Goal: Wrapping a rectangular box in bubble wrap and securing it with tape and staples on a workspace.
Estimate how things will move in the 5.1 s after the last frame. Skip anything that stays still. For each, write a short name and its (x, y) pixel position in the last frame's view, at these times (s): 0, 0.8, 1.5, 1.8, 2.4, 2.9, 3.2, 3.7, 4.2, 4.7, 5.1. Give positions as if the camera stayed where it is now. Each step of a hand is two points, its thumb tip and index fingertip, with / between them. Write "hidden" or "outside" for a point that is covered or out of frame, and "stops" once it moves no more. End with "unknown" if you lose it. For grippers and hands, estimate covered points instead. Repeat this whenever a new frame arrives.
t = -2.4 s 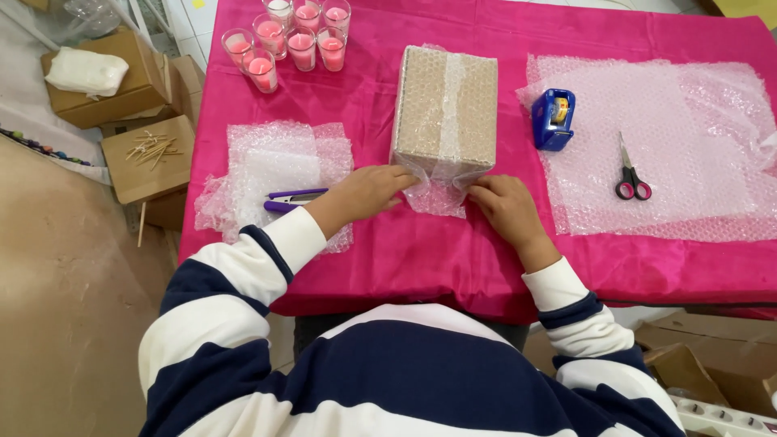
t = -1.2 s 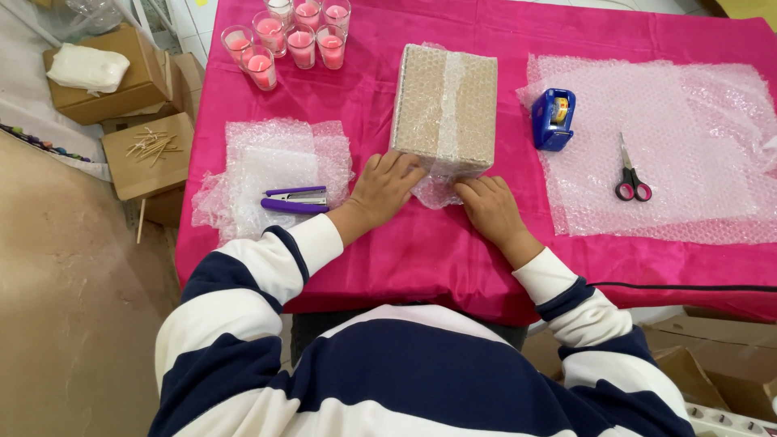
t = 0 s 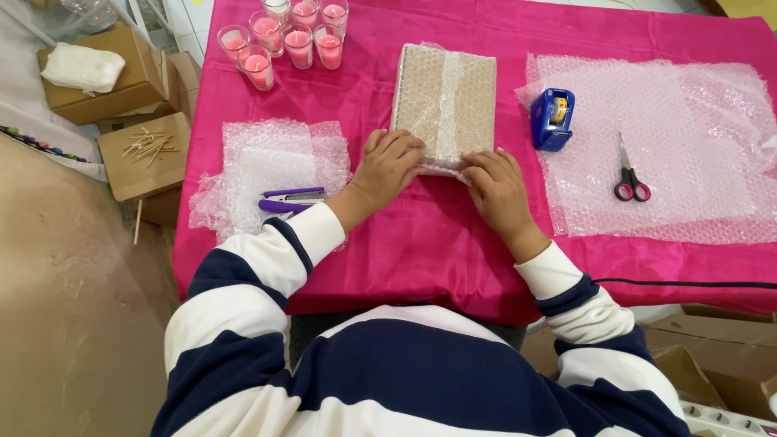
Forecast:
left hand: (427, 167)/(420, 161) (423, 160)/(419, 152) (417, 154)/(439, 148) (419, 153)/(438, 148) (435, 157)/(438, 150) stops
right hand: (464, 175)/(465, 173) (463, 166)/(464, 164) (462, 157)/(471, 150) (462, 159)/(464, 153) (464, 157)/(463, 151) (471, 151)/(467, 142) (470, 154)/(467, 143) (476, 154)/(471, 142) (580, 122)/(585, 119) (565, 125)/(566, 130) (570, 130)/(565, 133)

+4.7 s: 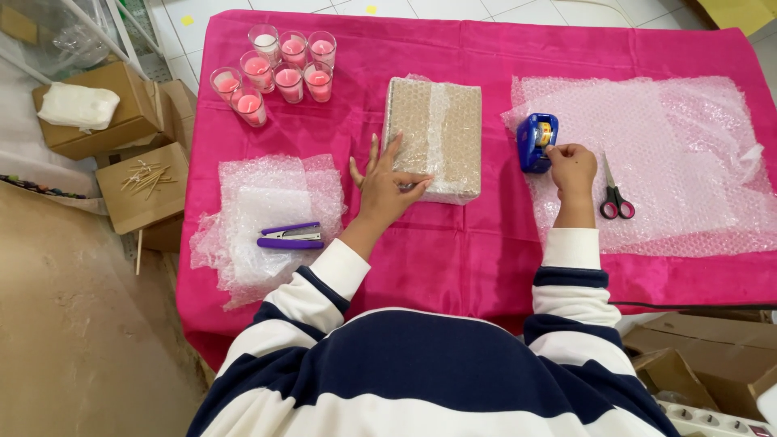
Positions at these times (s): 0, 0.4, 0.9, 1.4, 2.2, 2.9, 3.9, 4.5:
right hand: (551, 146)/(553, 150) (556, 152)/(552, 154) (551, 160)/(552, 162) (550, 163)/(550, 166) (556, 160)/(557, 162) (466, 176)/(464, 169) (451, 175)/(447, 175) (442, 181)/(436, 180)

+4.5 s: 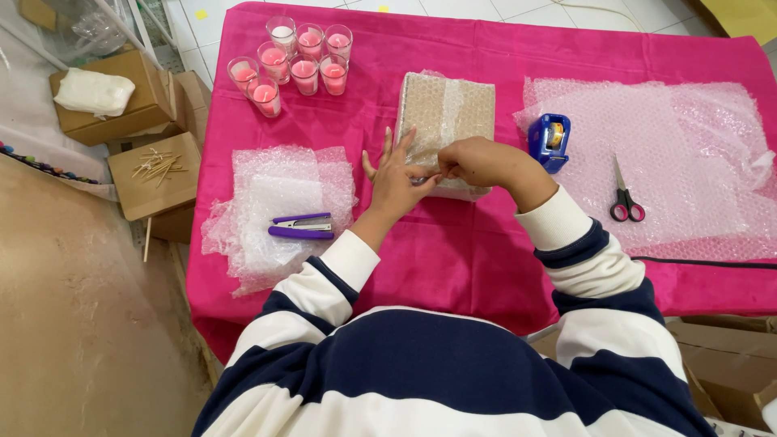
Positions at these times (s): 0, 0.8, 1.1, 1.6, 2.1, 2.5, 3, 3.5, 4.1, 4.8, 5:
bubble-wrapped cardboard box: (446, 135) (446, 135) (446, 135) (446, 135) (446, 135) (446, 135) (445, 135) (443, 145) (457, 157) (429, 143) (410, 160)
left hand: (439, 181)/(436, 175) (443, 187)/(432, 180) (443, 186)/(436, 175) (442, 185)/(440, 155) (441, 186)/(433, 142) (439, 174)/(412, 121) (413, 135)/(397, 126) (402, 150)/(402, 136) (414, 144)/(424, 128) (387, 117)/(434, 128) (382, 118)/(423, 126)
right hand: (452, 176)/(447, 175) (449, 181)/(447, 174) (452, 178)/(446, 163) (451, 176)/(451, 159) (450, 172)/(457, 145) (478, 122)/(493, 114) (491, 124)/(483, 133) (488, 149)/(488, 148) (492, 185)/(496, 183) (439, 222)/(484, 179) (418, 225)/(433, 193)

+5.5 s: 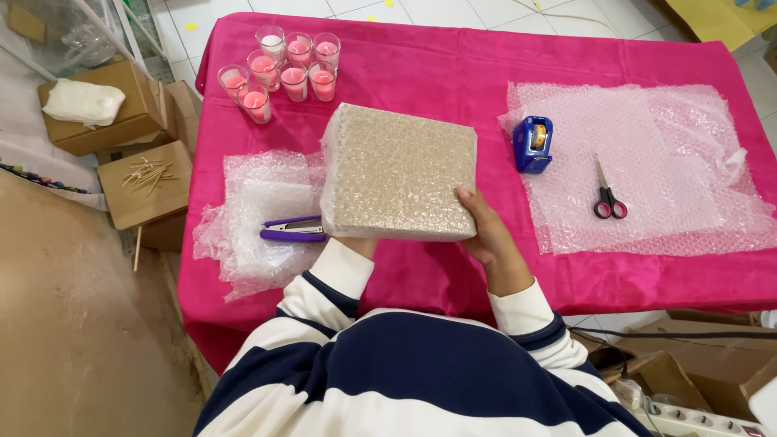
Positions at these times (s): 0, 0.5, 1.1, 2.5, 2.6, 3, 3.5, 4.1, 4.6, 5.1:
bubble-wrapped cardboard box: (399, 172) (416, 139) (426, 81) (419, 40) (419, 40) (377, 126) stops
left hand: (354, 125)/(384, 125) (336, 123)/(358, 118) (364, 87)/(367, 85) (375, 76)/(365, 68) (374, 80)/(365, 73) (398, 74)/(376, 41) (410, 70)/(396, 43) (405, 61)/(378, 27) (555, 261)/(536, 233) (485, 356)/(476, 328)
right hand: (461, 188)/(455, 175) (481, 160)/(459, 161) (474, 95)/(461, 104) (456, 60)/(460, 84) (459, 58)/(460, 82) (465, 44)/(495, 36) (415, 59)/(432, 40) (476, 34)/(485, 18) (426, 75)/(425, 48) (568, 78)/(555, 64)

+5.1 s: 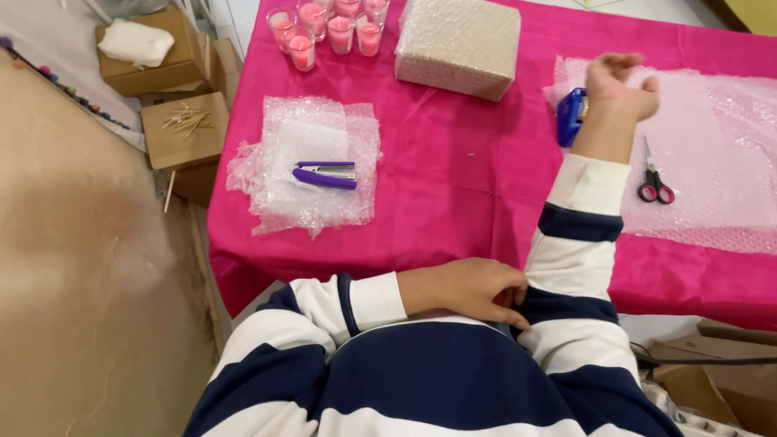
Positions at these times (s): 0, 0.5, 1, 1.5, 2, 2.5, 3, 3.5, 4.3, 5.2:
purple stapler: (324, 175) (324, 175) (350, 175) (352, 176) (361, 158) (378, 119) (381, 113) (367, 130) (268, 100) (341, 169)
stack of bubble wrap pieces: (308, 164) (308, 164) (308, 164) (308, 164) (308, 164) (308, 164) (308, 164) (308, 164) (342, 162) (495, 88)
small folded bubble wrap pouch: (310, 163) (310, 163) (310, 163) (310, 163) (310, 163) (310, 163) (310, 163) (342, 123) (262, 120) (334, 184)
left hand: (524, 330)/(517, 305) (467, 315)/(479, 324) (455, 316)/(450, 318) (395, 318)/(405, 315) (332, 291)/(354, 281) (331, 154)/(332, 134) (327, 139)/(320, 129) (342, 116)/(335, 110) (244, 102)/(254, 87) (333, 166)/(309, 121)
right hand: (651, 78)/(640, 62) (547, 44)/(543, 40) (357, 187)/(361, 164) (366, 200)/(361, 164) (374, 172)/(375, 156) (388, 131)/(392, 121) (395, 131)/(395, 115) (377, 152)/(385, 113) (344, 223)/(339, 175) (510, 114)/(522, 109)

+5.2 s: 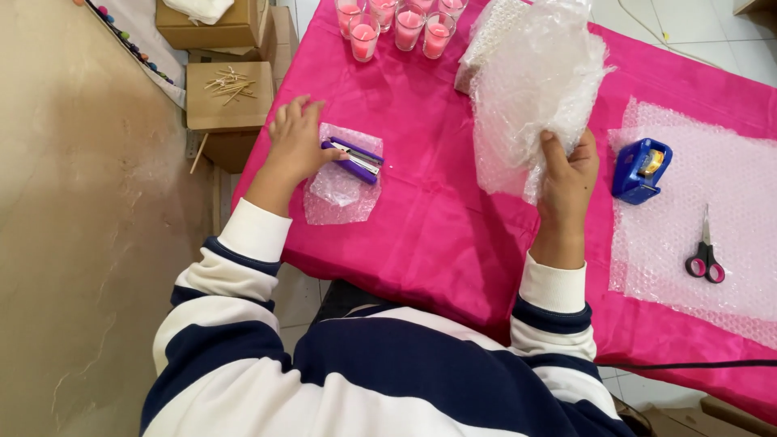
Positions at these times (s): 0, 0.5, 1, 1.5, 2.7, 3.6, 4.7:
purple stapler: (352, 160) (351, 152) (189, 87) (261, 95) (313, 194) (279, 165) (336, 166)
stack of bubble wrap pieces: (534, 100) (519, 97) (337, 156) (335, 163) (345, 166) stops
single bubble wrap sheet: hidden hidden hidden (365, 151) (389, 94) (512, 185) (512, 185)
left hand: (343, 156)/(324, 105) (346, 169)/(353, 137) (213, 117)/(174, 73) (272, 134)/(250, 87) (306, 210)/(313, 183) (275, 194)/(272, 150) (341, 165)/(341, 119)
right hand: (546, 131)/(560, 126) (531, 136)/(546, 126) (338, 219)/(336, 185) (391, 158)/(381, 159) (458, 110)/(459, 105) (419, 176)/(420, 146) (490, 183)/(516, 160)

